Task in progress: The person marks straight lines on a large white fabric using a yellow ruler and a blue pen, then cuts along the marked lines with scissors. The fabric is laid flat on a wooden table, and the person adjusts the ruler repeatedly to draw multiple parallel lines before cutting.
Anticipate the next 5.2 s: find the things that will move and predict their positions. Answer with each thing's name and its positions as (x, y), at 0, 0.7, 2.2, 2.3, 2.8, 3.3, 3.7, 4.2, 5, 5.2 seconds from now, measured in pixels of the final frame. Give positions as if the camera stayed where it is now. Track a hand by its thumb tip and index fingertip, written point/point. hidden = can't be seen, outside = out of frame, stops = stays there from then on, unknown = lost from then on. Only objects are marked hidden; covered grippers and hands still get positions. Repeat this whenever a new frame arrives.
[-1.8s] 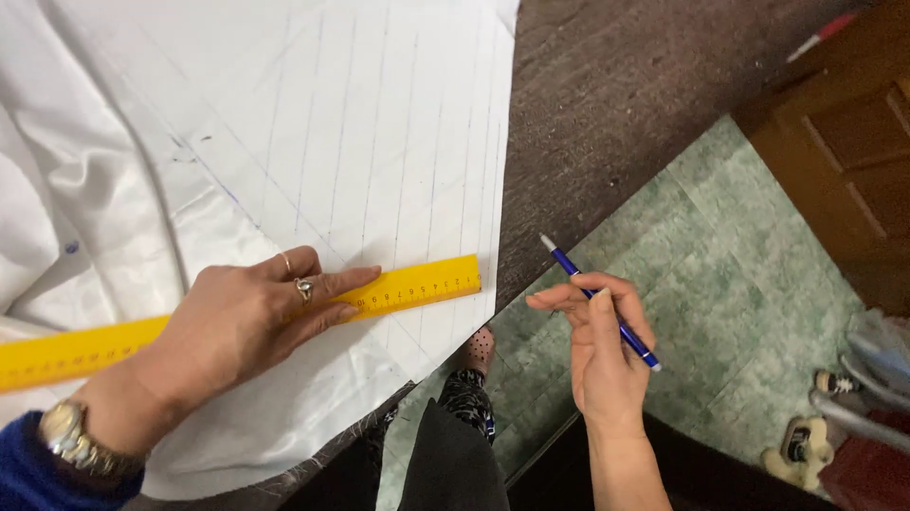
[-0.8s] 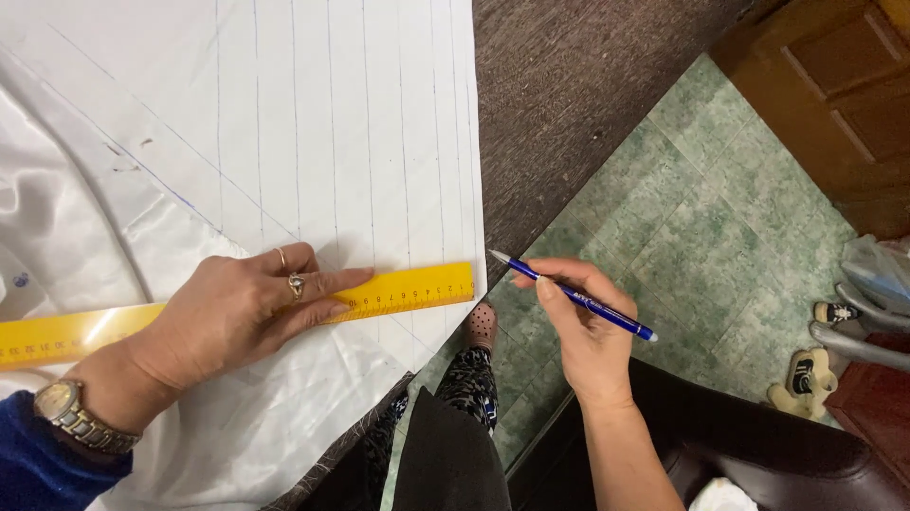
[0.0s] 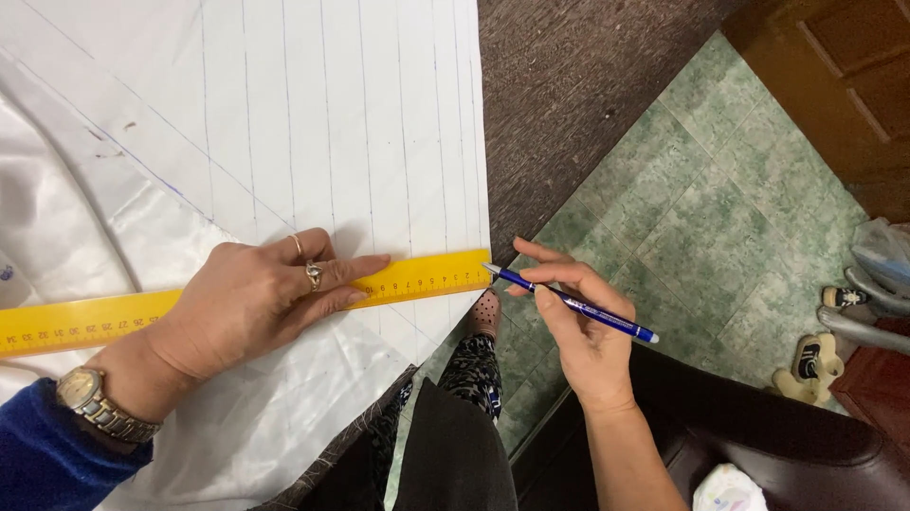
yellow ruler: (159, 312) (171, 309) (175, 307) (174, 308) (176, 307) (175, 305) (172, 305) (57, 318) (351, 114) (386, 131)
blue pen: (572, 302) (573, 308) (533, 337) (532, 338) (532, 336) (532, 335) (542, 335) (575, 177) outside outside
left hand: (352, 301)/(385, 252) (356, 301)/(389, 253) (360, 296)/(391, 254) (361, 297)/(390, 253) (360, 296)/(391, 254) (359, 297)/(391, 254) (360, 294)/(391, 251) (348, 241)/(382, 183) (319, 411)/(251, 401) (395, 400)/(337, 402)
right hand: (539, 288)/(523, 282) (542, 293)/(527, 288) (490, 317)/(482, 318) (491, 317)/(481, 317) (489, 316)/(483, 315) (490, 316)/(483, 315) (495, 313)/(487, 311) (514, 171)/(522, 135) outside outside

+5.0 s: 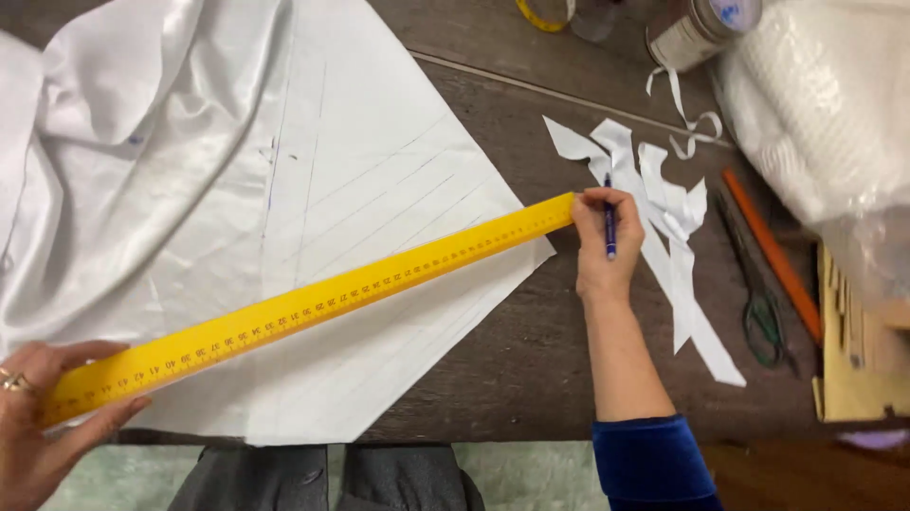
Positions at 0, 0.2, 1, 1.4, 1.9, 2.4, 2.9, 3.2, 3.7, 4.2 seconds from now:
yellow ruler: (373, 282) (380, 304) (381, 322) (383, 323) (382, 328) (384, 335) stops
blue pen: (610, 220) (599, 216) (575, 225) (573, 226) stops
left hand: (139, 402)/(115, 350) (188, 447)/(156, 406) (225, 474)/(188, 434) (230, 473)/(194, 435) (234, 479)/(198, 440) (247, 484)/(209, 451) (259, 482)/(218, 457) stops
right hand: (577, 203)/(588, 196) (571, 204)/(571, 200) (556, 217)/(551, 213) (555, 216)/(550, 215) stops

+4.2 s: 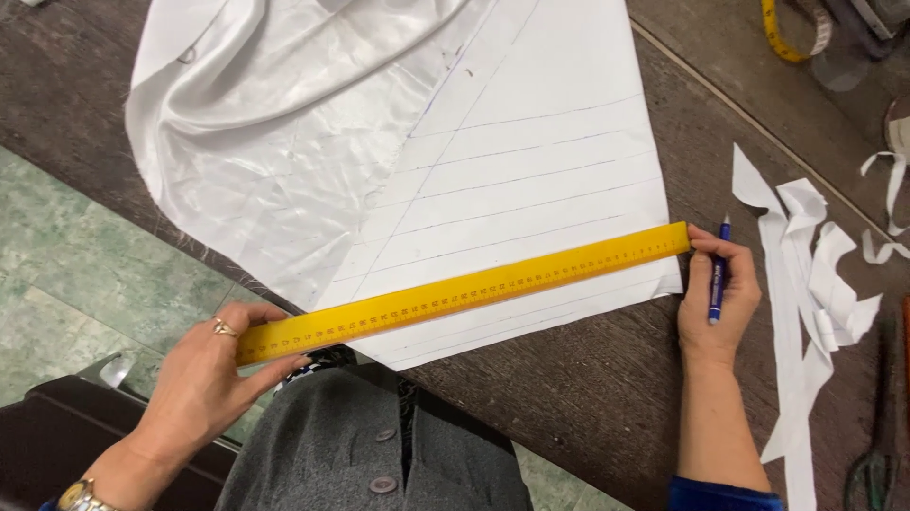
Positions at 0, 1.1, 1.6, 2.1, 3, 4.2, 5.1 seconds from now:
yellow ruler: (479, 288) (475, 288) (476, 287) (484, 285) (495, 282) (521, 270) (489, 282)
blue pen: (719, 271) (717, 271) (716, 270) (719, 269) (733, 259) (748, 252) (430, 382)
left hand: (300, 364)/(277, 322) (293, 367)/(262, 307) (362, 322)/(395, 313) (397, 299)/(390, 304) (413, 288)/(461, 294) (420, 298)/(505, 286) (435, 302)/(479, 299)
right hand: (704, 252)/(697, 250) (704, 251)/(697, 249) (702, 246)/(697, 247) (707, 250)/(697, 247) (706, 238)/(704, 231) (730, 228)/(724, 221) (401, 380)/(393, 366)

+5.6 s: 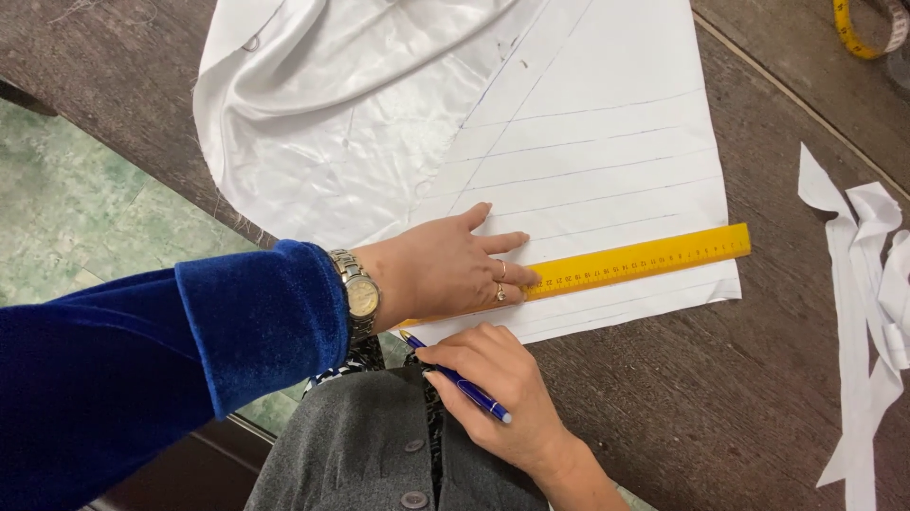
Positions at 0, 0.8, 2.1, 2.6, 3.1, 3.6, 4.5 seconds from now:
yellow ruler: (537, 281) (536, 281) (551, 280) (561, 278) (562, 276) (566, 276) (575, 276)
blue pen: (456, 378) (466, 373) (577, 351) (600, 342) (626, 337) (648, 332) (708, 320)
left hand: (481, 296)/(517, 298) (482, 298)/(517, 299) (506, 283)/(534, 295) (532, 273)/(557, 286) (540, 274)/(563, 284) (557, 271)/(569, 280) (562, 264)/(606, 274)
right hand: (426, 373)/(420, 360) (438, 367)/(430, 354) (547, 344)/(543, 333) (567, 336)/(563, 322) (594, 327)/(590, 316) (618, 323)/(613, 313) (677, 306)/(670, 294)

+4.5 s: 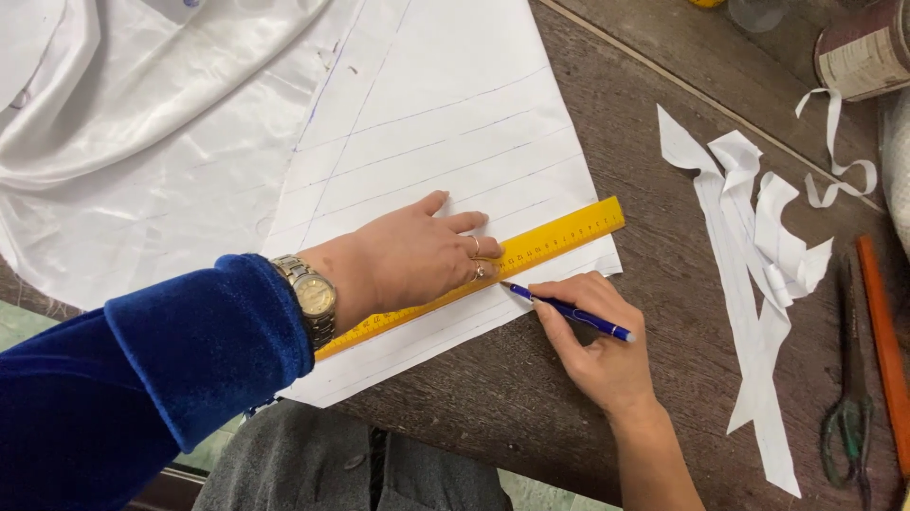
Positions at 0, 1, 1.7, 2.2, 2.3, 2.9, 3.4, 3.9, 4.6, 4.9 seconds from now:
yellow ruler: (455, 281) (465, 277) (470, 276) (474, 274) (475, 274) (473, 274) (478, 273) (440, 286) (410, 296) (409, 297)
blue pen: (567, 311) (595, 297) (642, 274) (668, 264) (682, 258) (705, 251) (674, 237) (663, 241) stops
left hand: (437, 272)/(486, 273) (475, 255)/(516, 259) (496, 244)/(541, 248) (526, 238)/(567, 238) (524, 240)/(567, 238) (515, 237)/(567, 236) (508, 235)/(563, 236) (405, 304)/(413, 295) (192, 428)/(164, 376) (207, 419)/(179, 367)
right hand: (538, 302)/(529, 291) (565, 287)/(558, 278) (610, 267)/(606, 257) (636, 252)/(629, 247) (653, 247)/(647, 239) (678, 236)/(671, 229) (667, 237)/(639, 215) (656, 243)/(627, 230) (643, 243)/(623, 222) (643, 242)/(624, 222)

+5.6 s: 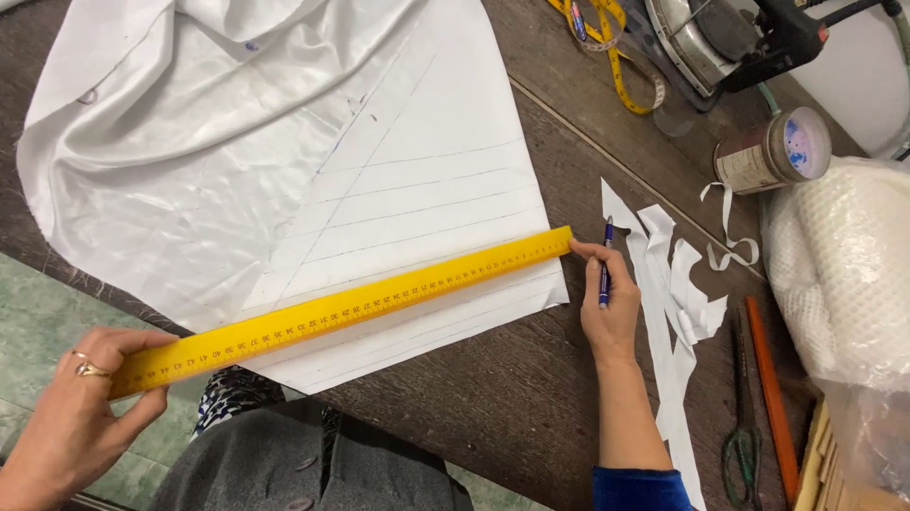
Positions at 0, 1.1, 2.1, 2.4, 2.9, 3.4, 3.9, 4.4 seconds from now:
yellow ruler: (395, 292) (395, 286) (428, 278) (427, 280) (429, 280) (432, 280) (424, 278) (423, 278)
blue pen: (606, 263) (596, 260) (626, 243) (628, 239) stops
left hand: (163, 392)/(167, 341) (168, 381)/(172, 330) (233, 373)/(231, 314) (231, 376)/(234, 320) (231, 375)/(229, 314) (216, 381)/(214, 325) (213, 370)/(206, 321) (208, 365)/(203, 315)
right hand: (594, 258)/(577, 247) (584, 257)/(568, 245) (593, 238)/(602, 232) (595, 235)/(606, 227) stops

